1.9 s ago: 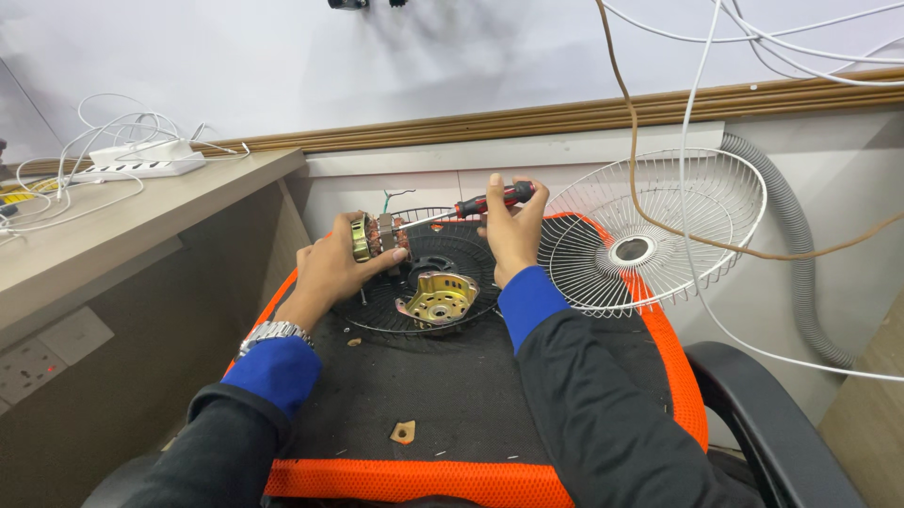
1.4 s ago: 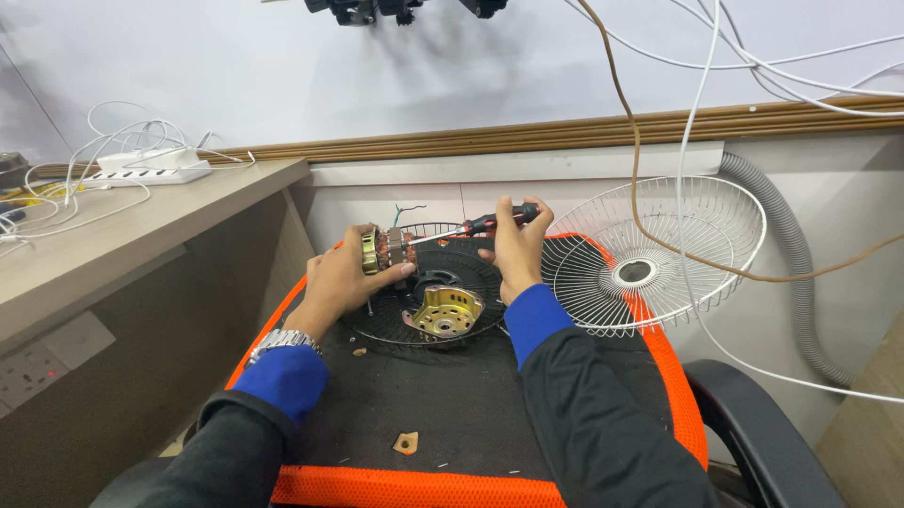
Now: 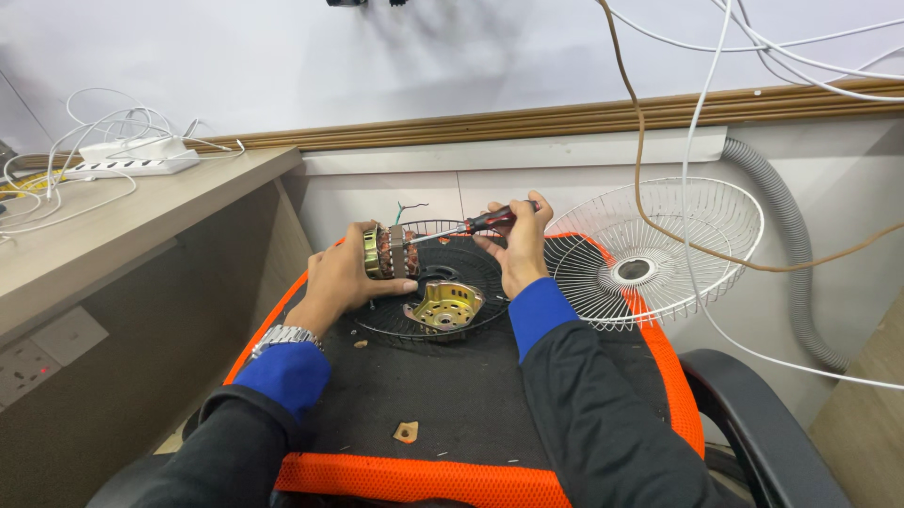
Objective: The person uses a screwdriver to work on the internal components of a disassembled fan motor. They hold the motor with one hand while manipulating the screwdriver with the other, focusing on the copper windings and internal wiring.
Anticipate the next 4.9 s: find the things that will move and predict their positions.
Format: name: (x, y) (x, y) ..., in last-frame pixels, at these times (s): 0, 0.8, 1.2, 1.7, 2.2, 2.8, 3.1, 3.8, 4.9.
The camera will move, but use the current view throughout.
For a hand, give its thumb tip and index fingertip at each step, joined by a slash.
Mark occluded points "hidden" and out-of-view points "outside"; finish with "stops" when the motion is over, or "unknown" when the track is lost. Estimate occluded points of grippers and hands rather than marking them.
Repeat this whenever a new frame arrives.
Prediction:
right hand: (514, 205)/(528, 194) (507, 195)/(522, 187) (506, 190)/(520, 178) (501, 186)/(518, 176) (508, 186)/(523, 178) (510, 195)/(525, 170) (495, 181)/(519, 168) (507, 200)/(524, 180) (498, 190)/(516, 186)

